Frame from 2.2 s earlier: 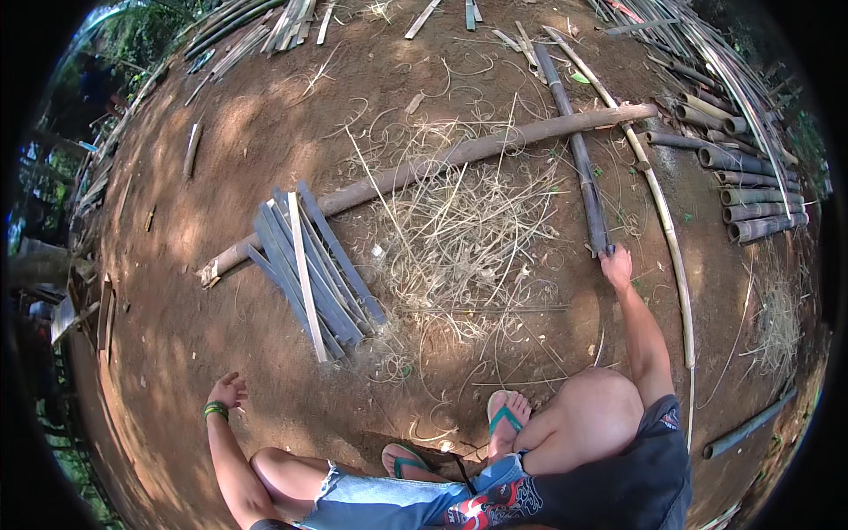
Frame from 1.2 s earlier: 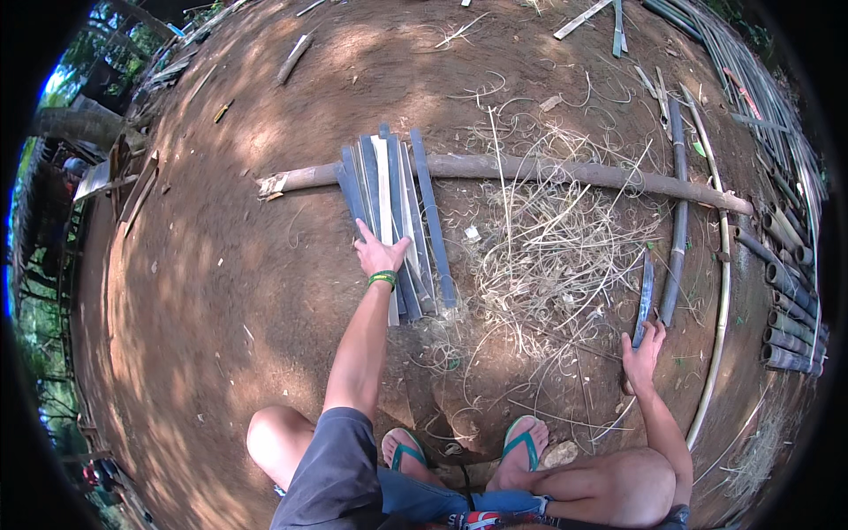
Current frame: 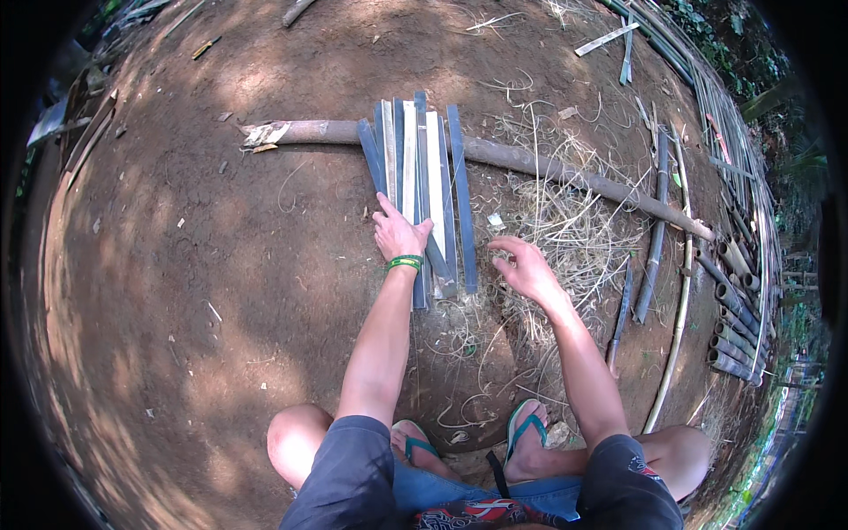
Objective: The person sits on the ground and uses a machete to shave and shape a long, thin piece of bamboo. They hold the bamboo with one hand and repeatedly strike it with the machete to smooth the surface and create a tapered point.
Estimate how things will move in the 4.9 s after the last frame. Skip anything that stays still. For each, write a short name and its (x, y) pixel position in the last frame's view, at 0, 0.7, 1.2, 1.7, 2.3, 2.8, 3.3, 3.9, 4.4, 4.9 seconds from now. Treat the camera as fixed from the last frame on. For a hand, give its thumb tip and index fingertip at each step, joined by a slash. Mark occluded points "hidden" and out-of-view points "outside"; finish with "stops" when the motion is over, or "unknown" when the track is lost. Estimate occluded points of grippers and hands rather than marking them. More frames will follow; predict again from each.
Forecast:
bundle of short bamboo slats: (417, 199) (432, 205) (433, 145) (458, 225) (450, 238) (442, 238) (483, 181) (415, 243) (386, 244) (364, 250)
single dark bamboo slat: hidden hidden hidden hidden hidden hidden hidden (486, 249) (598, 169) (435, 248)
left hand: (427, 224)/(376, 195) (440, 198)/(410, 196) (475, 205)/(433, 151) (491, 251)/(436, 168) (495, 283)/(428, 170) (474, 262)/(446, 205) (471, 167)/(423, 107) (420, 199)/(362, 143) (418, 227)/(357, 199) (377, 233)/(328, 212)
right hand: (498, 262)/(492, 246) (428, 212)/(459, 200) (434, 219)/(471, 143) (429, 260)/(449, 184) (412, 287)/(450, 189) (411, 290)/(450, 211) (441, 264)/(515, 110) (472, 237)/(457, 194) (612, 158)/(577, 148) (439, 252)/(431, 245)

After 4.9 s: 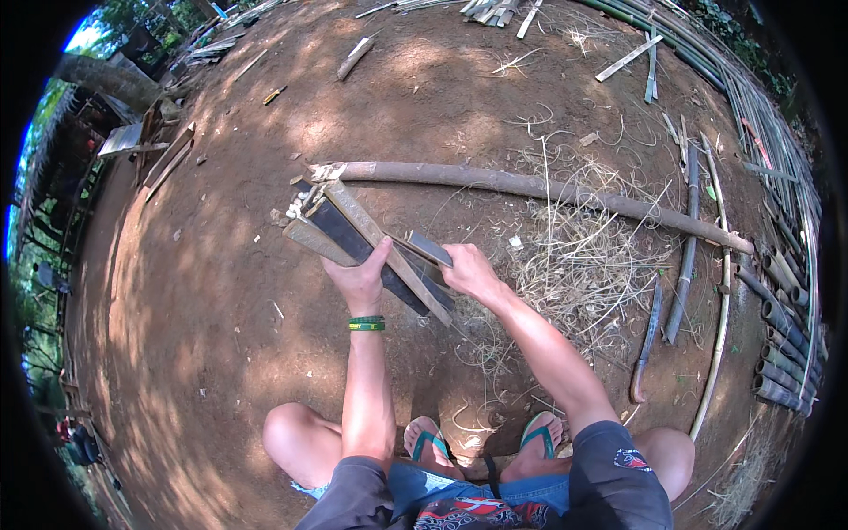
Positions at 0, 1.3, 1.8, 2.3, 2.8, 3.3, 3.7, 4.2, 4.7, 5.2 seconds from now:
machete with wooden handle: (649, 341) (649, 341) (649, 341) (649, 341) (649, 341) (649, 341) (646, 337) (651, 337) (729, 391) (796, 284)
bundle of short bamboo slats: (367, 246) (231, 231) (267, 214) (423, 268) (396, 272) (405, 286) (369, 265) (373, 249) (191, 246) hidden
single dark bamboo slat: (444, 258) (605, 222) (514, 188) hidden hidden hidden hidden hidden hidden hidden
left hand: (383, 239)/(351, 225) (115, 249)/(117, 195) (288, 209)/(250, 172) (445, 275)/(413, 238) (438, 282)/(389, 246) (320, 255)/(338, 231) (262, 264)/(275, 248) (261, 243)/(276, 234) (67, 269)/(102, 268) unknown
right hand: (446, 261)/(442, 257) (565, 184)/(556, 160) (459, 146)/(445, 173) (432, 269)/(420, 227) (407, 284)/(385, 230) (377, 227)/(367, 201) (627, 369)/(647, 368) (637, 371)/(646, 375) (716, 422)/(716, 440) (781, 339)/(788, 363)

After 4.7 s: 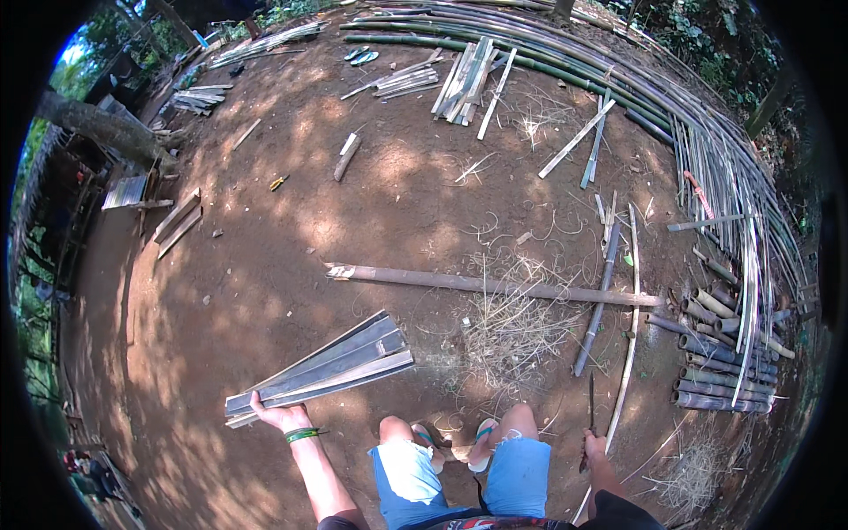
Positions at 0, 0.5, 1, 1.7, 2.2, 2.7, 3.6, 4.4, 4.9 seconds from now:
machete with wooden handle: (592, 415) (589, 383) (450, 264) (278, 166) (228, 190) (158, 235) (113, 360) (110, 439) (108, 470)
bundle of short bamboo slats: (325, 371) (198, 415) (160, 341) (131, 331) (110, 332) (98, 363) (108, 466) (114, 515) hidden
left hand: (251, 392)/(260, 382) (161, 457)/(173, 442) (138, 385)/(149, 375) (128, 389)/(138, 385) (110, 378)/(118, 377) (103, 406)/(112, 407) (115, 492)/(122, 494) unknown
right hand: (585, 430)/(585, 440) (582, 403)/(584, 415) (458, 291)/(469, 304) (302, 178)/(314, 180) (251, 200)/(257, 202) (179, 233)/(186, 225) (121, 347)/(122, 339) (117, 432)/(116, 429) (113, 465)/(112, 459)

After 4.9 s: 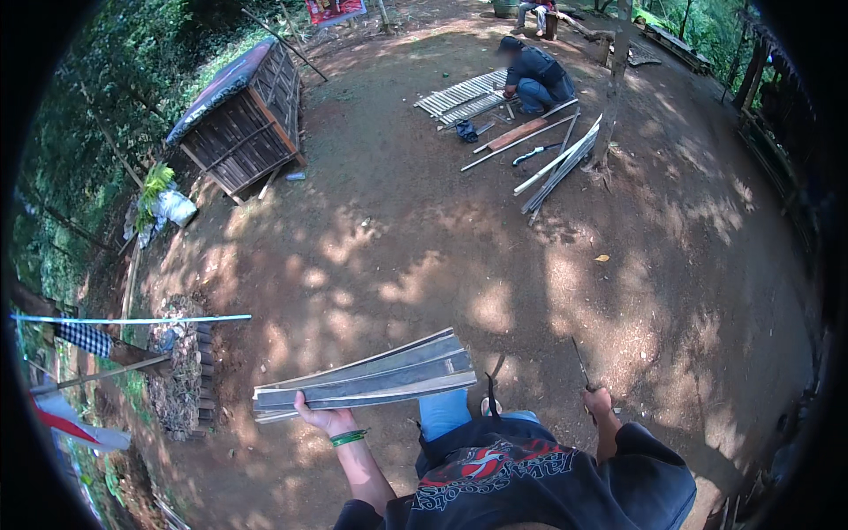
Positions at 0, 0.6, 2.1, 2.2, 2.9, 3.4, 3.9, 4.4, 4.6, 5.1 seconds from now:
machete with wooden handle: (584, 372) (523, 259) (434, 100) (434, 101) (426, 106) stops
bundle of short bamboo slats: (367, 380) (357, 161) (401, 91) (405, 94) (414, 113) (417, 120) stops
left hand: (296, 394)/(303, 379) (324, 156)/(329, 156) (396, 83)/(394, 88) (401, 86)/(400, 90) (411, 104)/(410, 109) (412, 110)/(410, 117) (406, 114)/(405, 119) (415, 108)/(416, 110) stops
right hand: (583, 392)/(593, 398) (526, 269)/(538, 273) (423, 102)/(420, 103) (422, 103)/(419, 103) (414, 105)/(410, 105) stops

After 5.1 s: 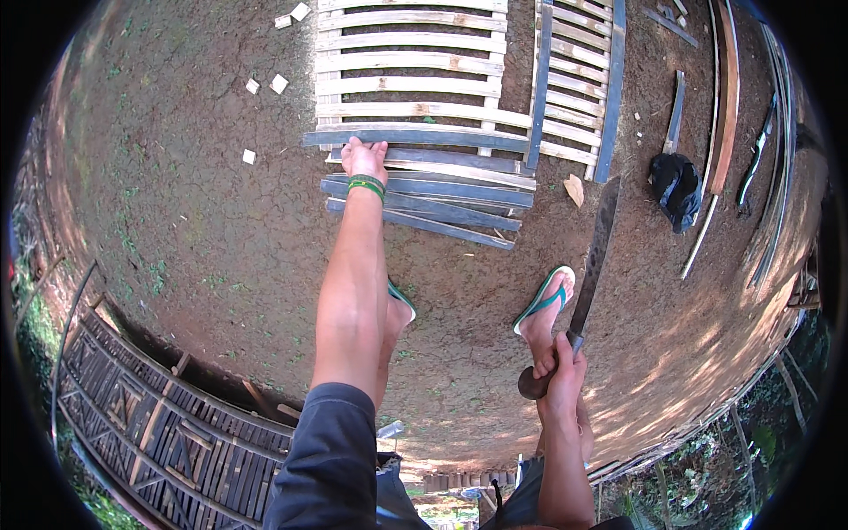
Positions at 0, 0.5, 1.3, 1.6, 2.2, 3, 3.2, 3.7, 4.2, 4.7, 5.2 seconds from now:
machete with wooden handle: (591, 278) (593, 278) (597, 288) (600, 293) (594, 301) (579, 480) (580, 487) (632, 476) (684, 452) (710, 436) (718, 428)
bundle of short bamboo slats: (429, 195) (429, 195) (428, 196) (429, 212) (436, 219) stops
single dark bamboo slat: (416, 138) (418, 140) (430, 159) hidden hidden hidden hidden hidden hidden hidden hidden
left hand: (349, 136)/(356, 138) (350, 138)/(355, 140) (463, 184)/(440, 138) (463, 239)/(450, 182) (452, 286)/(444, 224) (424, 498)/(389, 468) (564, 482)/(534, 456) (697, 380)/(682, 365) (785, 388)/(787, 372) (740, 376)/(734, 371) (786, 384)/(788, 375)
right hand: (563, 333)/(558, 354) (565, 333)/(561, 355) (573, 339)/(566, 354) (574, 340)/(569, 361) (565, 346)/(561, 360) (560, 486)/(552, 491) (564, 492)/(557, 498) (620, 485)/(613, 490) (675, 450)/(664, 450) (707, 437)/(703, 436) (725, 419)/(722, 420)

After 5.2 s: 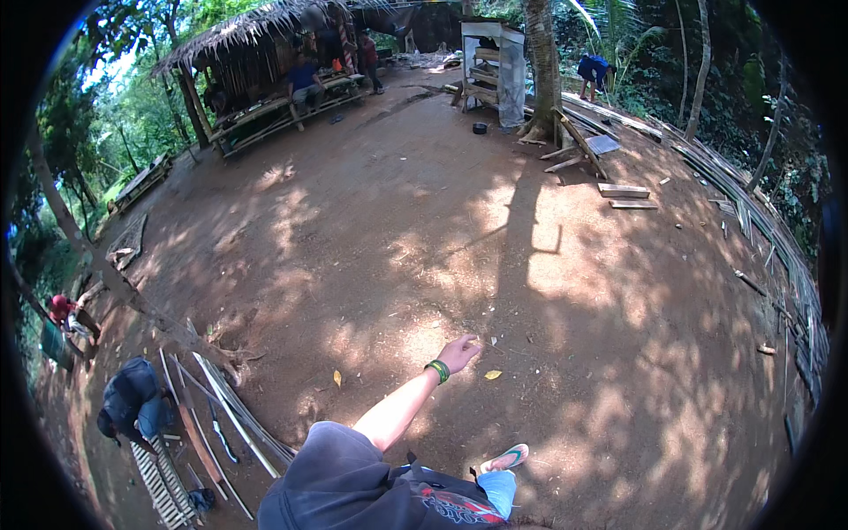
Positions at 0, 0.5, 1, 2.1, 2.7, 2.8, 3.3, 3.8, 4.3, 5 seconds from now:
machete with wooden handle: (591, 492) (648, 418) hidden (693, 261) (704, 250) (709, 246) (721, 231) (731, 230) (737, 231) hidden
left hand: (470, 353)/(465, 344) (450, 426)/(434, 432) (580, 262)/(570, 265) (621, 226)/(617, 231) (657, 195)/(651, 196) (656, 195)/(650, 198) (668, 201)/(665, 204) (697, 181)/(695, 182) (702, 187)/(700, 188) (723, 193)/(720, 195)
right hand: (530, 508)/(525, 517) (643, 428)/(641, 435) (656, 342)/(657, 346) (692, 263)/(691, 264) (701, 249)/(700, 250) (706, 244)/(706, 248) (720, 230)/(721, 234) (728, 229)/(728, 227) (735, 230)/(735, 231) (749, 221)/(750, 222)

